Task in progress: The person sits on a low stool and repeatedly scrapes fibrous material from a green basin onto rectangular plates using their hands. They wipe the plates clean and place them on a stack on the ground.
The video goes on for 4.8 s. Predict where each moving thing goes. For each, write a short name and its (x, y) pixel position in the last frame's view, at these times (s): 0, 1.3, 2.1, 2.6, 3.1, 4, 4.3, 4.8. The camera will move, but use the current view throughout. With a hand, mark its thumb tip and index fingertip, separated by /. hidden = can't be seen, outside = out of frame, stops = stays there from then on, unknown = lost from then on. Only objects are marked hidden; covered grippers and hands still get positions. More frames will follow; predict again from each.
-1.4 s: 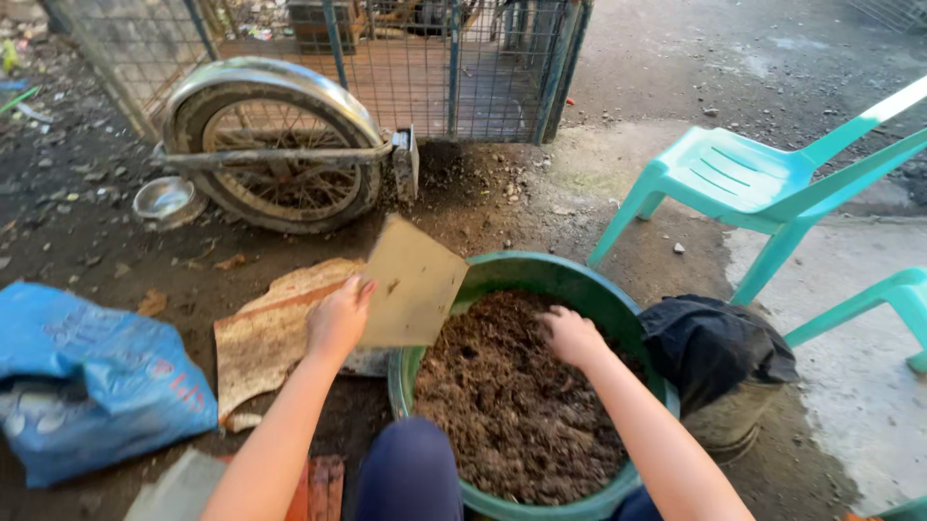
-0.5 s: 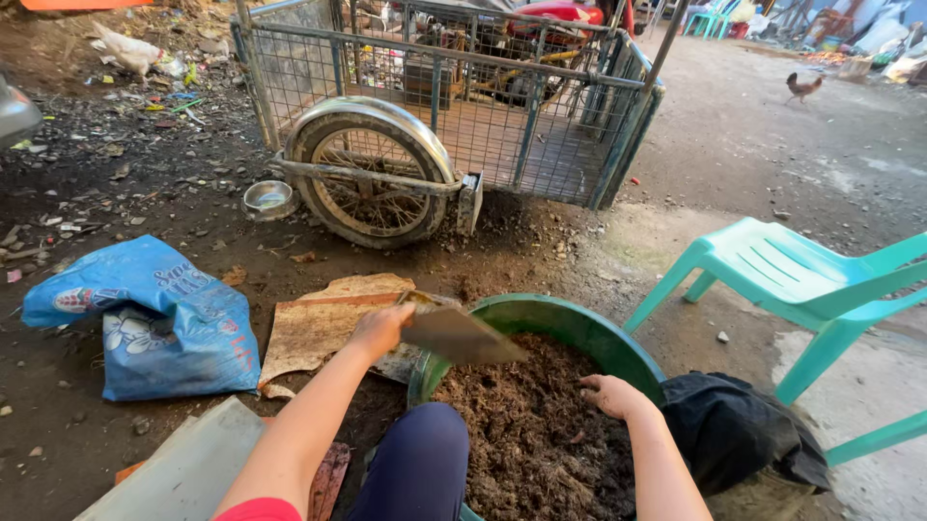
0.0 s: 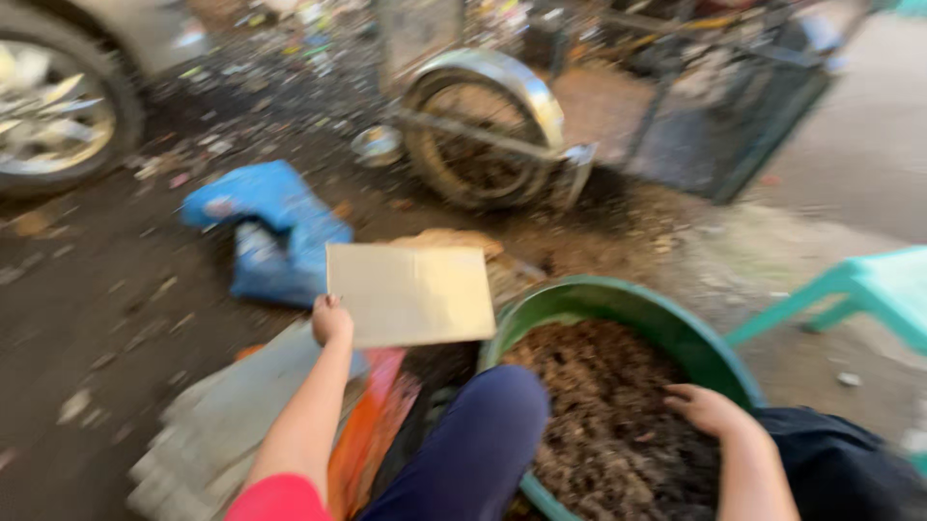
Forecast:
plain grey rectangular plate: (410, 294) (281, 390) (341, 327) stops
brown-stained rectangular plate: hidden (494, 298) (494, 298) (490, 298) (480, 287) (486, 263) (519, 301) (531, 328)
left hand: (326, 282)/(327, 285) (252, 377)/(220, 372) (353, 346)/(345, 333) (466, 338)/(459, 346) (441, 307)/(421, 312) (407, 281)/(389, 270) (456, 317)/(450, 305) (488, 327)/(480, 319)
right hand: (652, 396)/(657, 380) outside/(631, 512) (505, 486)/(504, 457) (488, 485)/(505, 458) (481, 492)/(496, 471) (493, 425)/(502, 409) (483, 447)/(492, 422) (507, 486)/(511, 474)

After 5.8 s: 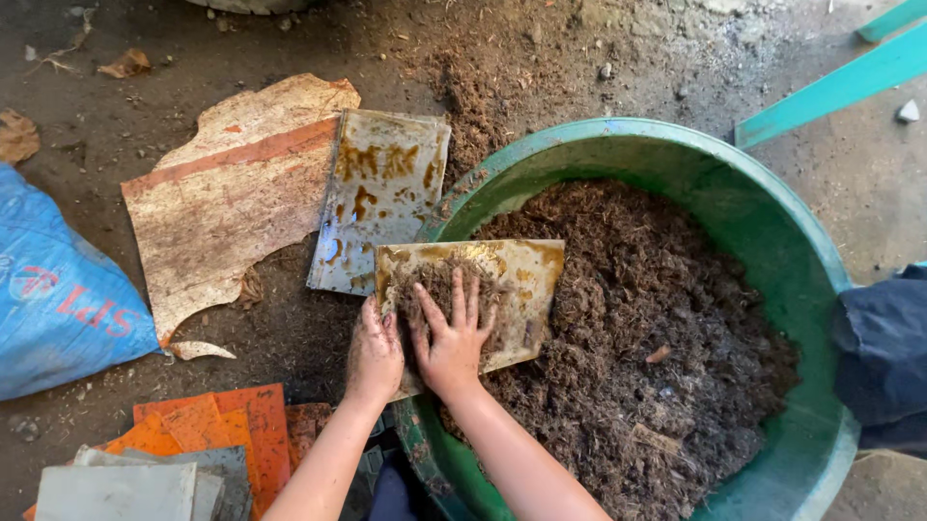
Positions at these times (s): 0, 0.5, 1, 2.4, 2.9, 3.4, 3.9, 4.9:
brown-stained rectangular plate: (471, 307) (453, 310) (451, 308) (412, 302) (430, 315) (450, 316) (457, 314) (478, 311)
clump of brown fiber: (449, 294) (547, 265) (492, 234) (616, 273) (506, 287) (558, 287) (456, 343) (480, 283)
left hand: (391, 316)/(372, 293) (378, 315)/(357, 291) (368, 313)/(347, 289) (304, 306)/(283, 286) (338, 304)/(319, 280) (352, 303)/(333, 272) (355, 302)/(337, 269) (336, 309)/(361, 274)
right hand: (410, 317)/(415, 277) (539, 266)/(546, 256) (478, 249)/(473, 231) (585, 307)/(575, 265) (490, 301)/(507, 272) (539, 296)/(550, 264) (414, 354)/(432, 315) (454, 283)/(498, 253)

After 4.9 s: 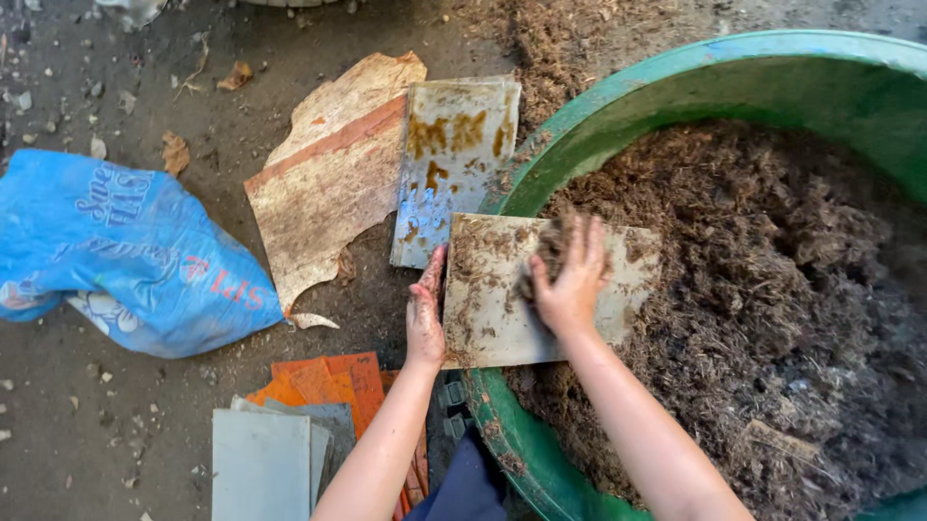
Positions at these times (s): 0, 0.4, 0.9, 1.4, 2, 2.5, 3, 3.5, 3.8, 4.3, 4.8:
brown-stained rectangular plate: (547, 289) (551, 288) (556, 288) (552, 287) (554, 282) (559, 286) (557, 288) (544, 293) (552, 291) (555, 293) (525, 292)
clump of brown fiber: (562, 253) (497, 240) (484, 322) (557, 259) (464, 327) (499, 326) (537, 340) (607, 243) (558, 306) (507, 220) (637, 251)
left hand: (411, 288)/(438, 251) (377, 314)/(399, 275) (384, 314)/(414, 276) (418, 275)/(431, 262) (454, 257)/(450, 258) (457, 259)/(451, 264) (457, 262)/(452, 265) (448, 263)/(446, 266) (447, 332)/(438, 308) (452, 349)/(442, 328) (445, 348)/(434, 328)
right hand: (534, 254)/(582, 219) (501, 256)/(500, 207) (493, 337)/(468, 321) (560, 277)/(555, 240) (459, 343)/(440, 327) (492, 341)/(484, 326) (538, 357)/(515, 352) (602, 251)/(604, 232) (536, 317)/(551, 285) (471, 227)/(473, 198) (633, 235)/(644, 214)

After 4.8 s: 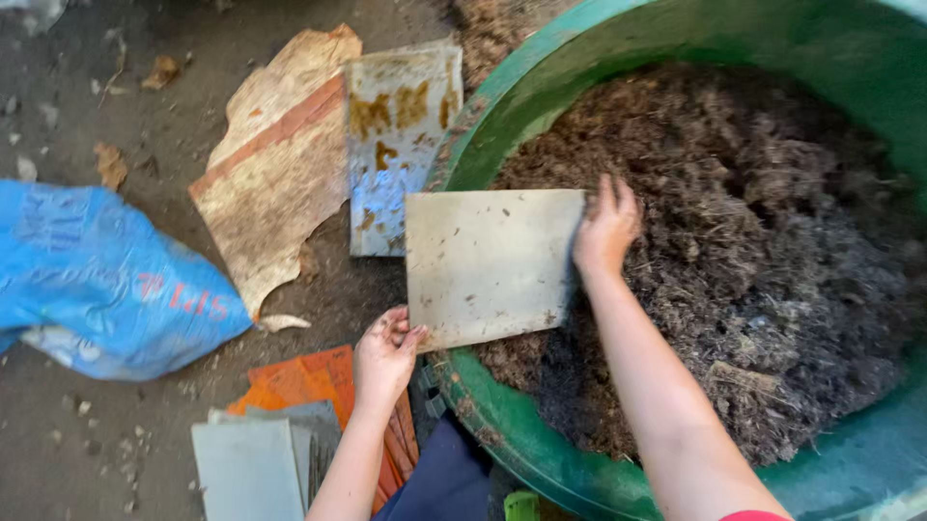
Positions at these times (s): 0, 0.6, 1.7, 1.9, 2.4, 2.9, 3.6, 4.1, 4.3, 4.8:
brown-stained rectangular plate: (495, 265) (489, 261) (683, 213) (631, 215) (441, 295) (386, 309) (513, 271) (503, 276) (502, 275) (496, 268)
clump of brown fiber: hidden hidden hidden hidden hidden (584, 265) (459, 263) (556, 179) (524, 186) (496, 270)
left hand: (421, 331)/(409, 313) (410, 311)/(386, 262) (601, 181)/(603, 160) (563, 225)/(495, 155) (378, 300)/(356, 269) (317, 334)/(295, 291) (423, 275)/(409, 256) (425, 268)/(415, 254) (417, 272)/(404, 260) (412, 269)/(400, 255)
right hand: (595, 194)/(603, 171) (564, 288)/(580, 253) (794, 242)/(786, 213) (696, 260)/(691, 239) (600, 218)/(582, 169) (571, 317)/(562, 273) (447, 304)/(451, 251) (545, 198)/(545, 174) (517, 186)/(515, 178) (489, 298)/(497, 275)

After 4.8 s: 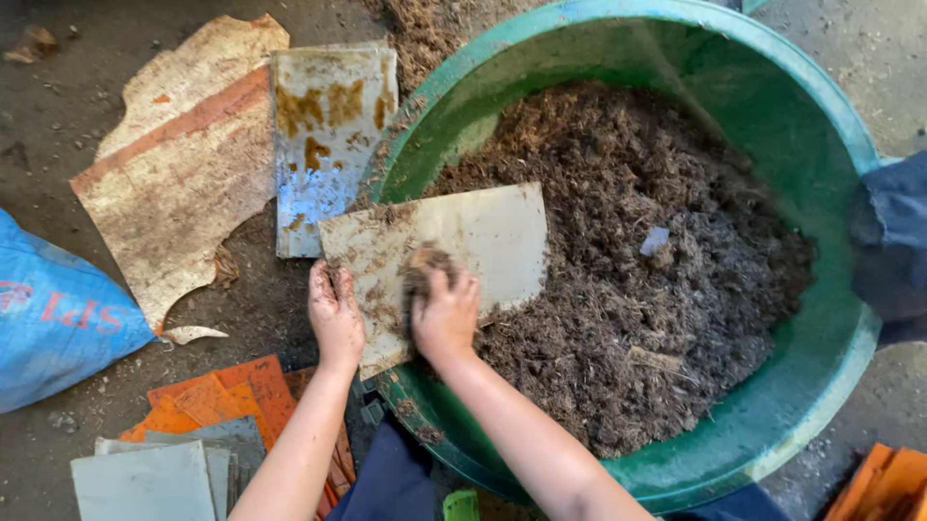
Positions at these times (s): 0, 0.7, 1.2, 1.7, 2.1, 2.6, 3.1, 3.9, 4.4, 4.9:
brown-stained rectangular plate: (432, 271) (449, 272) (467, 266) (477, 259) (478, 262) (471, 262) (455, 272) (451, 267) (449, 270) (422, 283)
clump of brown fiber: (432, 272) (437, 198) (479, 212) (403, 283) (372, 202) (425, 227) (532, 184) (433, 225) (385, 338) (423, 304)
left hand: (345, 271)/(331, 258) (333, 266)/(334, 246) (369, 267)/(359, 245) (399, 331)/(386, 305) (401, 330)/(386, 306) (396, 331)/(382, 309) (385, 339)/(370, 318) (354, 327)/(343, 311) (344, 259)/(337, 269) (326, 288)/(310, 285)
right hand: (425, 300)/(433, 277) (428, 219)/(431, 191) (469, 228)/(490, 196) (408, 297)/(389, 274) (374, 216)/(355, 192) (423, 238)/(411, 212) (526, 190)/(523, 174) (427, 238)/(437, 197) (382, 346)/(375, 315) (418, 301)/(418, 277)

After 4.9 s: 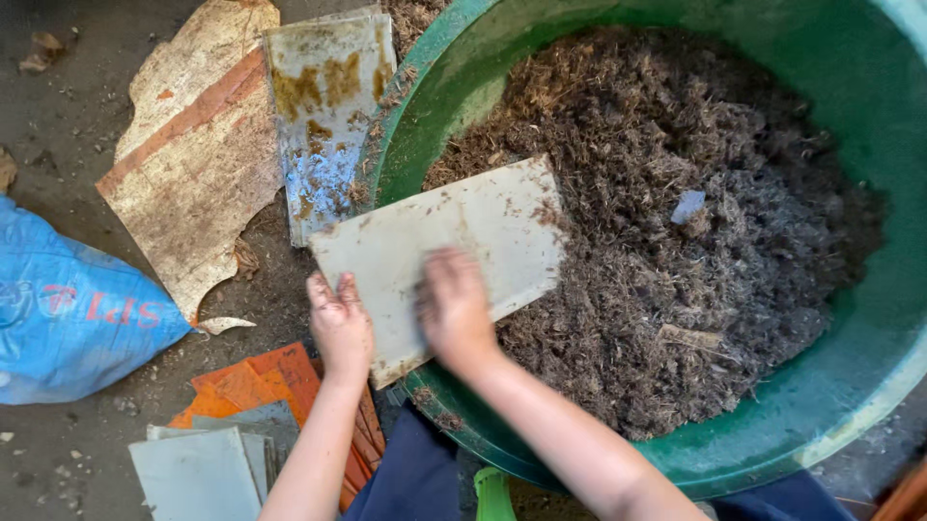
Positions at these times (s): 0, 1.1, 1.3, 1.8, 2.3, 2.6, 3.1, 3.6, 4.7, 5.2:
brown-stained rectangular plate: (439, 263) (380, 265) (390, 264) (396, 264) (368, 256) (382, 253) (374, 256) (375, 250) (419, 247) (428, 244)
clump of brown fiber: (439, 287) (525, 159) hidden hidden hidden hidden hidden hidden hidden hidden
clump of brown fiber: hidden hidden hidden hidden (508, 305) (580, 246) (525, 225) (480, 225) (569, 117) hidden
left hand: (342, 274)/(327, 272) (251, 292)/(237, 291) (257, 296)/(245, 297) (258, 295)/(251, 297) (221, 301)/(212, 297) (234, 303)/(226, 301) (241, 300)/(230, 296) (254, 306)/(237, 302) (270, 285)/(264, 284) (284, 277)/(273, 273)
right hand: (434, 284)/(432, 259) (522, 155)/(526, 123) (438, 249)/(434, 208) (566, 215)/(572, 192) (518, 317)/(492, 286) (551, 278)/(563, 234) (488, 244)/(498, 212) (450, 234)/(459, 199) (539, 129)/(551, 100) (519, 328)/(502, 298)

